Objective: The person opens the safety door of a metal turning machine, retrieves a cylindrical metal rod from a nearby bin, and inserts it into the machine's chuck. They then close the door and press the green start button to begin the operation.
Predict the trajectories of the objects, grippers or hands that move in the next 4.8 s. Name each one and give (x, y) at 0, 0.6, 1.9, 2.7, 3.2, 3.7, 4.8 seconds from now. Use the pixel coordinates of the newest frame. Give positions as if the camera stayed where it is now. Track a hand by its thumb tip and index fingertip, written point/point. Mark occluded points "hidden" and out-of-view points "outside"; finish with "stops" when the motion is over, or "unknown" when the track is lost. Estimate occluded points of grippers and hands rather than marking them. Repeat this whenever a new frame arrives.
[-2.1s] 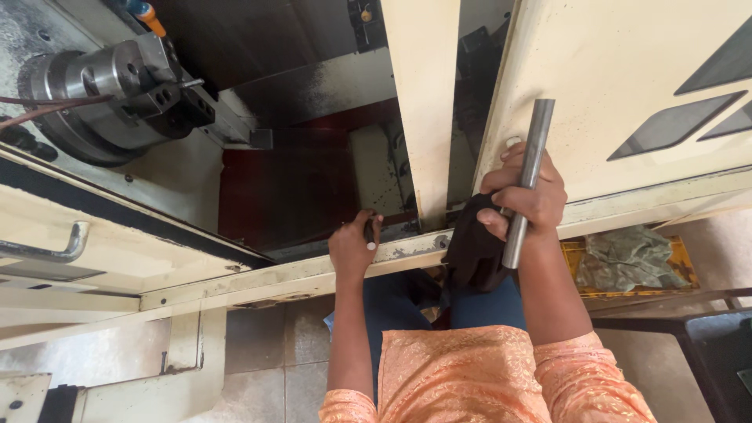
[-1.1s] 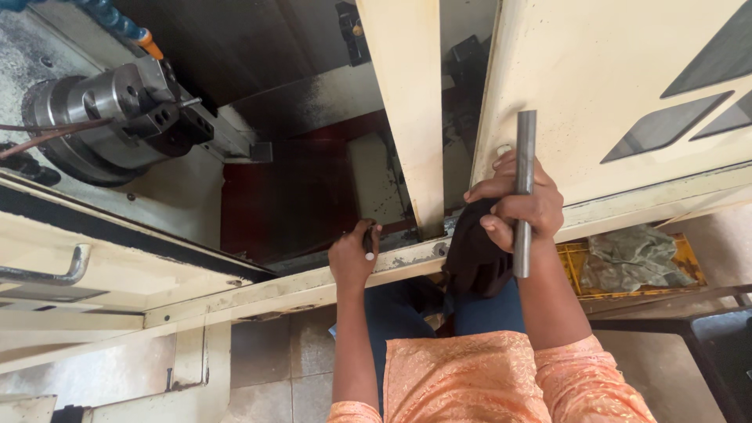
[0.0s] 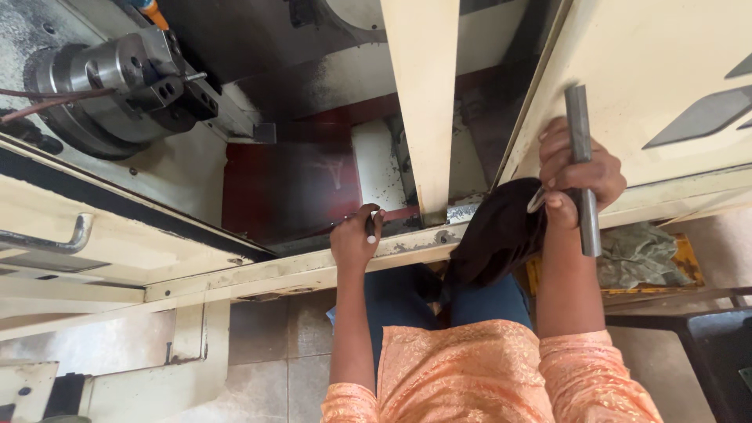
plain steel rod: (583, 170) (604, 158) (620, 155) (631, 205) (606, 267) (584, 321) hidden
plain steel rod: (371, 229) (365, 233) (351, 254) (351, 240) (305, 232) (326, 233) (339, 242)
machined steel rod: (195, 78) (195, 78) (195, 78) (195, 78) (195, 78) (195, 78) (235, 55)
cream sliding door with short handle: (652, 94) (655, 88) (543, 97) (521, 111) (570, 151) (514, 182) (514, 182)
left hand: (380, 212)/(375, 209) (375, 214)/(371, 212) (361, 241)/(356, 239) (359, 224)/(358, 224) (323, 216)/(322, 213) (332, 222)/(329, 224) (341, 241)/(338, 235)
right hand: (546, 197)/(557, 180) (571, 186)/(582, 170) (648, 236)/(611, 210) (630, 239)/(622, 216) (676, 244)/(653, 223) (600, 281)/(572, 267) (300, 13)/(287, 29)

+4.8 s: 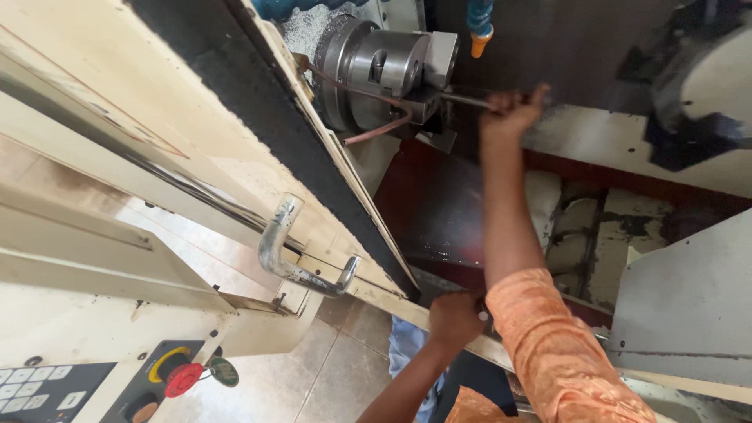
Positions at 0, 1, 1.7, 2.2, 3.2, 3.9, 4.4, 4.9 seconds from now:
plain steel rod: hidden (444, 156) (461, 106) (500, 118) hidden hidden hidden hidden
plain steel rod: (482, 310) (493, 314) (492, 312) (469, 288) (499, 337) (496, 368) (556, 364) (627, 319)
machined steel rod: (465, 101) (472, 101) (443, 175) (477, 169) (554, 363) (585, 355) (615, 347) (601, 219)
left hand: (485, 311)/(482, 302) (494, 312)/(494, 312) (495, 311)/(495, 306) (484, 288)/(481, 286) (526, 336)/(518, 327) (532, 374)/(531, 383) (608, 367)/(613, 333) (616, 208)/(626, 202)
right hand: (546, 88)/(524, 96) (507, 92)/(485, 95) (486, 95)/(463, 106) (469, 189)/(468, 174) (577, 331)/(570, 307) (678, 309)/(669, 286) (570, 367)/(563, 337) (614, 324)/(616, 317)

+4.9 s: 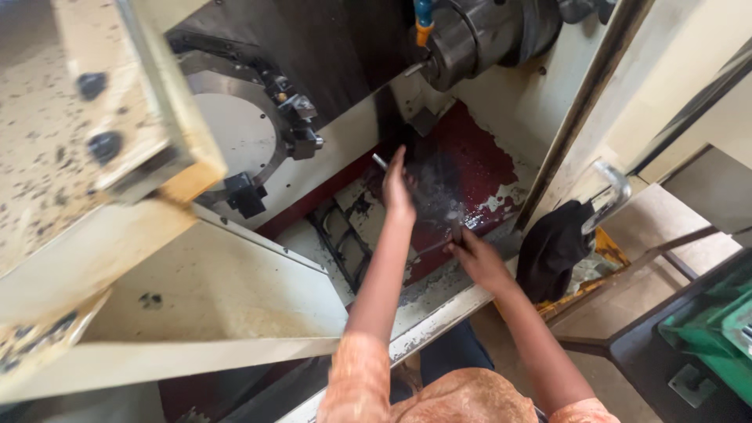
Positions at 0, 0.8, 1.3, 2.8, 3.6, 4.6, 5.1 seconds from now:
plain steel rod: (456, 235) (449, 258) (539, 198) hidden hidden hidden hidden
machined steel rod: (390, 169) (375, 180) (462, 258) (449, 266) (455, 265) (419, 319) outside
machined steel rod: (414, 69) (388, 187) (478, 277) (459, 282) (465, 281) (434, 337) outside
cream sliding door with short handle: (664, 88) (664, 88) (664, 88) (664, 88) (664, 88) (625, 107) hidden
left hand: (398, 153)/(404, 144) (344, 165)/(361, 170) (483, 273)/(468, 267) (473, 284)/(459, 278) (478, 281)/(464, 279) (457, 327)/(447, 311) outside
right hand: (451, 245)/(449, 239) (448, 261)/(451, 251) (541, 201)/(570, 186) (446, 81)/(442, 67) (490, 45)/(487, 25) (639, 95)/(639, 94) unknown

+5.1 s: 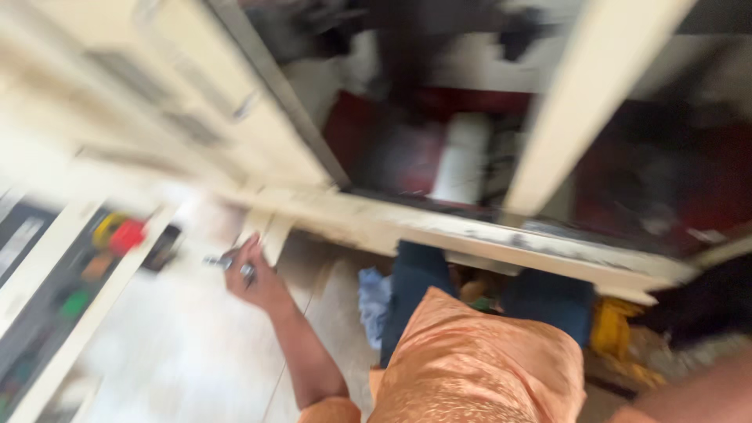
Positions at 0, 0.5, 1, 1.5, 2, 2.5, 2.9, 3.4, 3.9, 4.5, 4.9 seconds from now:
machined steel rod: (223, 261) (37, 302) (9, 347) (147, 92) (260, 139) (470, 146) (445, 152) (497, 196) (460, 235) (535, 273) (541, 336)
machined steel rod: (248, 273) (79, 292) (63, 331) (190, 117) (281, 169) (484, 196) (469, 198) (513, 233) (475, 260) (545, 304) (551, 356)
cream sliding door with short handle: hidden hidden hidden (648, 193) (651, 175) (700, 193) (737, 197) (724, 193) (708, 127) (719, 173) (719, 173)
cream sliding door with long handle: (176, 88) (176, 88) (176, 88) (127, 71) (147, 88) (351, 89) (403, 77) (417, 72) (480, 185) (555, 196) (555, 196)
left hand: (252, 247)/(255, 244) (85, 276)/(61, 274) (64, 287)/(46, 292) (166, 63)/(157, 62) (259, 118)/(264, 113) (513, 186)/(502, 183) (508, 188)/(499, 182) (555, 228)/(545, 205) (484, 235)/(472, 210) (547, 301)/(547, 279) (581, 355)/(586, 340)

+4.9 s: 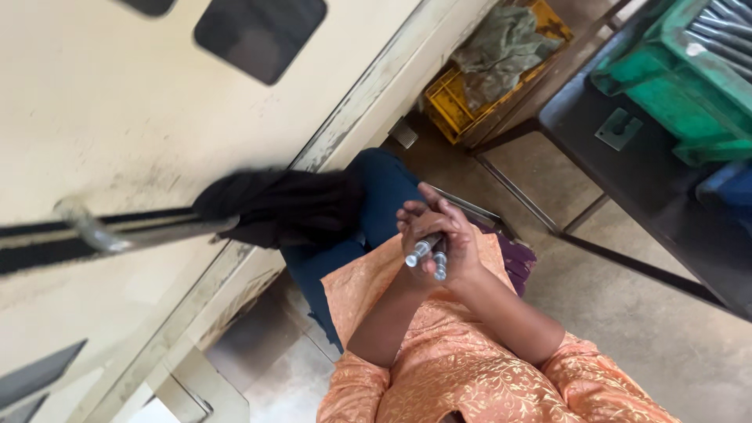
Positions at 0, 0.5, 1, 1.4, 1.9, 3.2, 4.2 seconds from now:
machined steel rod: (421, 250) (412, 250) (398, 294) (469, 270) (503, 195) (395, 185) (349, 218)
machined steel rod: (441, 261) (414, 265) (413, 291) (478, 254) (514, 194) (415, 176) (367, 225)
cream sliding door with long handle: (76, 323) (76, 323) (76, 323) (76, 323) outside (31, 235) (31, 235)
black cloth: (282, 208) (282, 208) (282, 208) (282, 208) (282, 208) (307, 194) (329, 220)
left hand: (444, 258)/(452, 226) (430, 253)/(392, 240) (412, 286)/(431, 229) (229, 391)/(190, 312) (70, 294)/outside (340, 248)/(350, 211) (345, 275)/(364, 237)
right hand: (460, 206)/(423, 191) (442, 199)/(425, 215) (452, 294)/(417, 306) (481, 276)/(458, 264) (504, 204)/(516, 200) (381, 212)/(393, 187) (354, 233)/(356, 219)

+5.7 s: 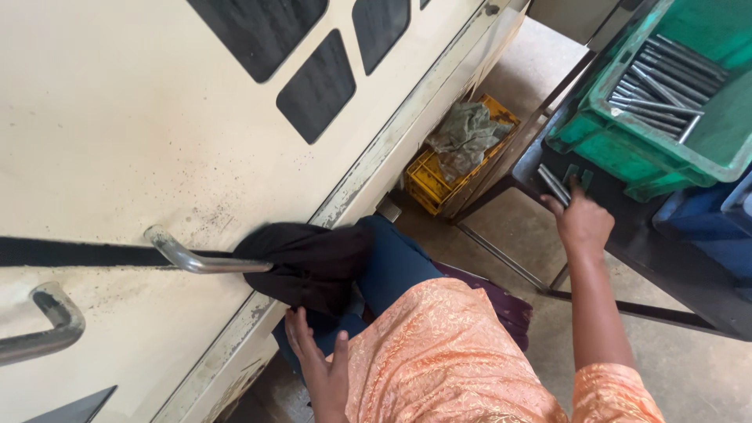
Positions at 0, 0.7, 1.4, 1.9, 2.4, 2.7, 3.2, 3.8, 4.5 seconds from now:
machined steel rod: (552, 186) (463, 236) (387, 314) (365, 324) (384, 318) (388, 305) (378, 298) (367, 303) (379, 318)
machined steel rod: (559, 184) (473, 236) (404, 298) (379, 309) (410, 310) (413, 300) (405, 282) (390, 287) (402, 301)
small metal snap gauge: (578, 179) (443, 253) (253, 363) (246, 372) (252, 383) (262, 372) (268, 366) (252, 365) (243, 376)
left hand: (342, 330)/(298, 307) (399, 314)/(387, 285) (357, 341)/(339, 307) (364, 339)/(336, 312) (378, 348)/(345, 317) (378, 333)/(347, 308) (376, 317)/(340, 298) (365, 328)/(332, 308) (356, 355)/(321, 321)
right hand: (542, 199)/(575, 178) (461, 261)/(458, 251) (396, 320)/(394, 310) (375, 328)/(378, 322) (391, 323)/(390, 311) (396, 311)/(395, 300) (388, 300)/(390, 290) (378, 305)/(377, 297) (393, 323)/(394, 322)

